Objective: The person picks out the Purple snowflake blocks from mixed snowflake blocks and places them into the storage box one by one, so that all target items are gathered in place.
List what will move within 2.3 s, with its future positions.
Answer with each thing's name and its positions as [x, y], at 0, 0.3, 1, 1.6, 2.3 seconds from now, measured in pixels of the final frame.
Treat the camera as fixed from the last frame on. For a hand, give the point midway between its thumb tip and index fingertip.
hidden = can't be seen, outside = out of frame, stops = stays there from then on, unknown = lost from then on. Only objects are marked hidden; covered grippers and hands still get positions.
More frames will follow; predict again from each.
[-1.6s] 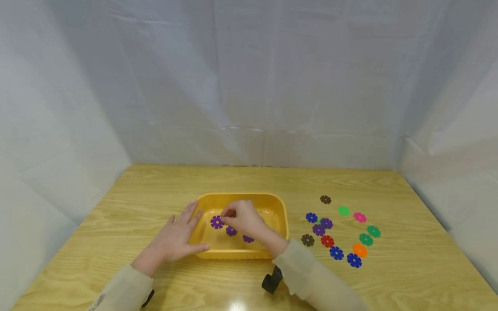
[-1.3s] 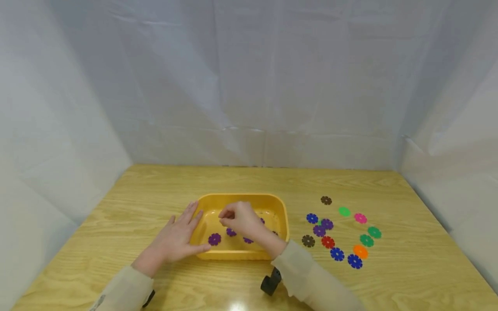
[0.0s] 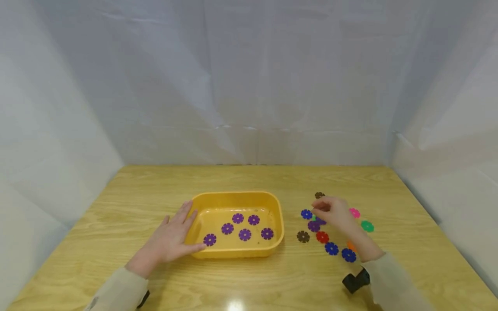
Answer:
purple snowflake block: [321, 220] [321, 220] [321, 219] [322, 218] [312, 211]
right hand: [303, 206] [316, 209] [313, 217] [314, 217] [307, 207]

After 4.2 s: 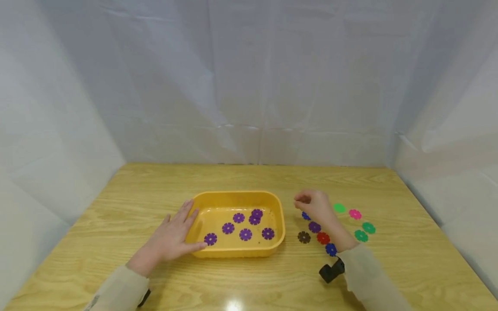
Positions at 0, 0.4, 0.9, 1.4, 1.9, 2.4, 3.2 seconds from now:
purple snowflake block: [314, 227] [314, 227] [314, 227] [315, 227] [314, 227] [315, 226] [301, 215]
right hand: [286, 200] [299, 204] [307, 215] [306, 224] [306, 225] [306, 224] [295, 211]

